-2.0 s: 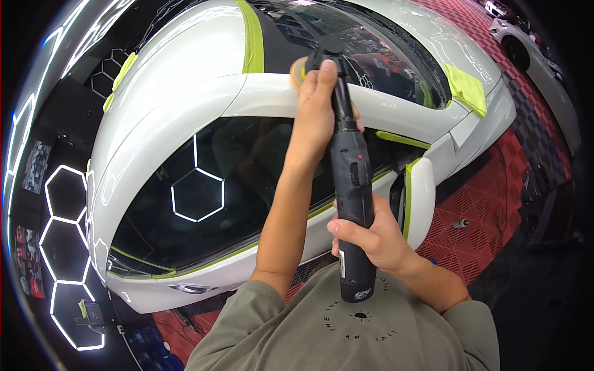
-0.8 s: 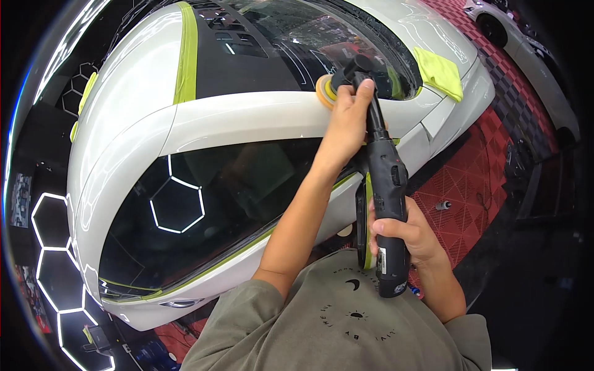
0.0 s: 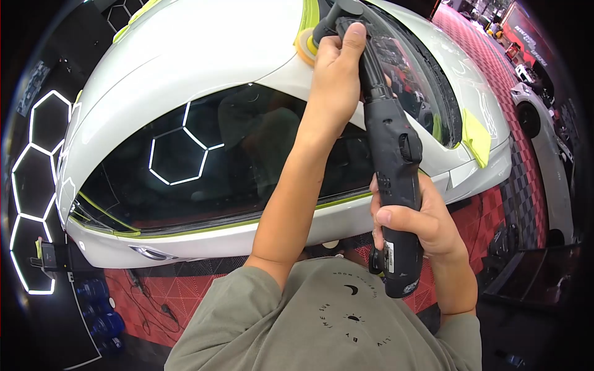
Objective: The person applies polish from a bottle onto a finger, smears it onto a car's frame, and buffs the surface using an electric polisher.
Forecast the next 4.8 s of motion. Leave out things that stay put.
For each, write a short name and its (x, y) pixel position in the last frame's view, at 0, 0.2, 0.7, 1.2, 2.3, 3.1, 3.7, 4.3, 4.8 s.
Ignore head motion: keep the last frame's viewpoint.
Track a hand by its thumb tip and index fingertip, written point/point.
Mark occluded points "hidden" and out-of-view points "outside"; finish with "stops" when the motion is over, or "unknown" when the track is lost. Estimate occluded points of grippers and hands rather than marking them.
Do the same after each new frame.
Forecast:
black cordless polisher with orange pad: (390, 139) (400, 144) (414, 148) (451, 192) (370, 147) (430, 199) (405, 203) (327, 172) (400, 204)
left hand: (360, 24)/(365, 46) (365, 29)/(368, 52) (388, 42)/(389, 62) (457, 135)/(444, 133) (350, 41)/(345, 48) (444, 138)/(432, 134) (434, 142)/(425, 143) (331, 65)/(344, 70) (431, 157)/(427, 153)
right hand: (380, 213)/(378, 189) (390, 218)/(386, 193) (405, 215)/(400, 194) (448, 235)/(434, 221) (365, 228)/(355, 199) (414, 241)/(405, 225) (383, 245)/(380, 228) (296, 237)/(302, 215) (358, 236)/(360, 225)

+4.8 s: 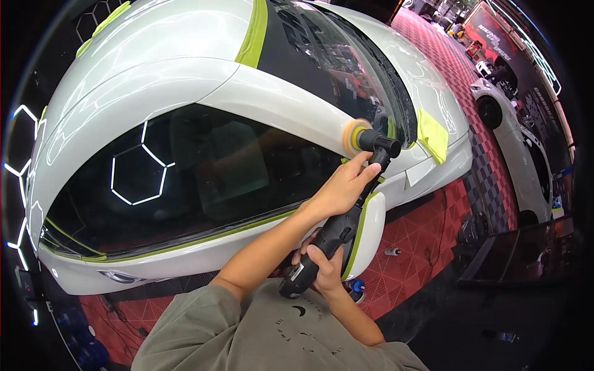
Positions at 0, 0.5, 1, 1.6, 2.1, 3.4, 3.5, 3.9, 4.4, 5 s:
black cordless polisher with orange pad: (348, 211) (303, 216) (218, 210) (329, 225) (252, 223) (320, 230) (315, 233) (249, 213) (294, 225) (319, 222)
left hand: (376, 162)/(374, 158) (337, 150)/(342, 147) (212, 123)/(245, 119) (372, 169)/(369, 165) (264, 158)/(280, 144) (364, 189)/(360, 179) (358, 190)/(354, 180) (261, 171)/(275, 157) (324, 182)/(328, 178) (354, 162)/(355, 160)
right hand: (308, 247)/(310, 235) (262, 248)/(269, 236) (198, 258)/(206, 247) (294, 240)/(299, 234) (222, 254)/(230, 247) (287, 242)/(288, 229) (281, 243)/(282, 230) (213, 249)/(218, 243) (252, 248)/(257, 241) (278, 241)/(285, 235)

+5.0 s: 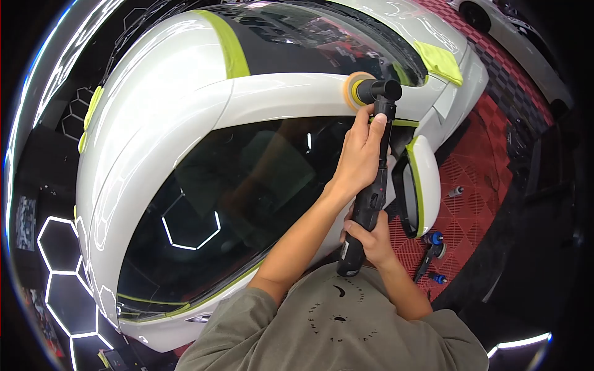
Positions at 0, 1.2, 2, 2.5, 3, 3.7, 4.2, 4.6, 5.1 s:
black cordless polisher with orange pad: (376, 185) (395, 184) (297, 197) (387, 152) (407, 144) (326, 139) (363, 140) (428, 130) (379, 150)
left hand: (382, 114)/(382, 112) (407, 118)/(403, 121) (256, 111)/(282, 113) (377, 72)/(384, 85) (401, 68)/(406, 85) (252, 49)/(292, 49) (302, 45)/(331, 55) (400, 59)/(409, 75) (331, 53)/(353, 72)
right hand: (345, 221)/(350, 212) (366, 220)/(367, 208) (293, 262)/(297, 244) (368, 208)/(368, 197) (388, 174)/(390, 173) (329, 217)/(332, 195) (366, 204)/(362, 189) (425, 160)/(419, 161) (377, 206)/(370, 195)

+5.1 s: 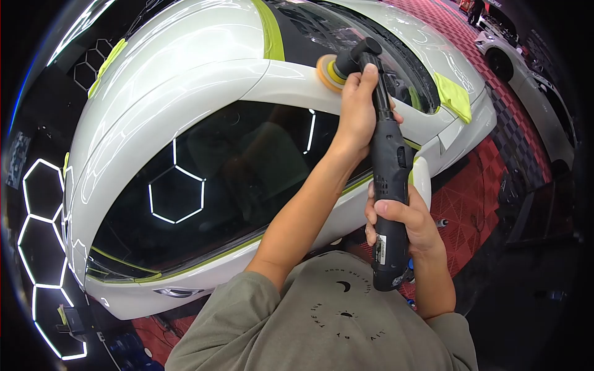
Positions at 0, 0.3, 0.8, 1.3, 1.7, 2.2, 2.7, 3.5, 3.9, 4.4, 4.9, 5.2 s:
black cordless polisher with orange pad: (390, 153) (341, 154) (412, 177) (362, 179) (348, 173) (344, 169) (331, 170) (379, 184) (392, 183) (357, 191) (296, 188) (349, 193)
left hand: (368, 62)/(381, 83) (310, 61)/(337, 68) (420, 111)/(420, 124) (365, 145)/(376, 130) (355, 197)/(356, 136) (352, 189)/(341, 128) (316, 161)/(333, 135) (389, 212)/(383, 159) (393, 182)/(394, 161) (352, 167)/(371, 179) (271, 168)/(314, 171) (341, 169)/(362, 180)
right hand: (379, 200)/(373, 191) (334, 226)/(329, 207) (392, 209)/(388, 199) (331, 224)/(332, 209) (320, 223)/(321, 214) (320, 225)/(321, 205) (308, 227)/(313, 198) (351, 228)/(354, 207) (361, 222)/(362, 206) (325, 227)/(331, 210) (283, 239)/(288, 213) (317, 231)/(327, 206)

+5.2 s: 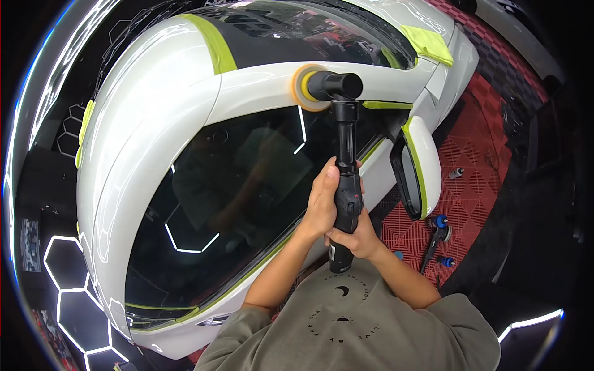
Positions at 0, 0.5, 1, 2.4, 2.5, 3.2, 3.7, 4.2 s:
black cordless polisher with orange pad: (348, 181) (388, 162) (338, 184) (392, 150) (386, 149) (273, 201) (285, 193) (384, 150)
left hand: (328, 161)/(357, 164) (379, 137)/(389, 148) (326, 171)/(342, 172) (382, 126)/(395, 142) (373, 123)/(392, 139) (237, 193)/(287, 179) (250, 183)/(298, 172) (368, 122)/(389, 136)
right hand: (328, 228)/(330, 200) (359, 195)/(356, 184) (312, 230)/(316, 196) (361, 190)/(360, 176) (358, 192)/(358, 174) (280, 248)/(282, 226) (293, 241)/(293, 216) (365, 204)/(365, 169)

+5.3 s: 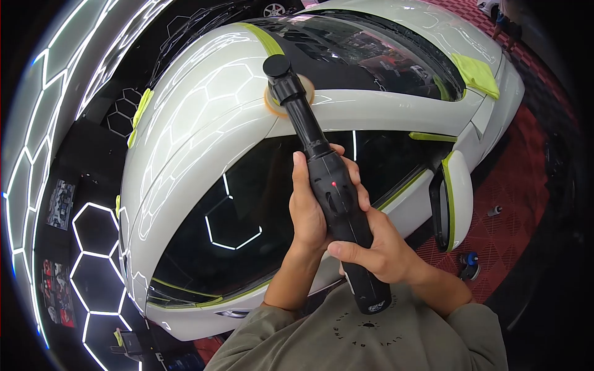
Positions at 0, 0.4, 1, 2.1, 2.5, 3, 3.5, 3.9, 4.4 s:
black cordless polisher with orange pad: (329, 176) (419, 160) (468, 148) (350, 138) (434, 138) (469, 150) (414, 172) (347, 172) (421, 179)
left hand: (289, 153)/(343, 147) (394, 123)/(421, 140) (452, 112)/(467, 131) (295, 90)/(346, 85) (399, 94)/(431, 110) (451, 112)/(468, 130) (393, 130)/(421, 145) (307, 133)/(355, 133) (403, 141)/(425, 153)
right hand: (334, 246)/(335, 227) (422, 211)/(403, 207) (473, 170)/(459, 175) (360, 170)/(355, 188) (449, 168)/(425, 179) (477, 168)/(458, 174) (412, 218)/(400, 218) (355, 232)/(352, 229) (423, 224)/(411, 224)

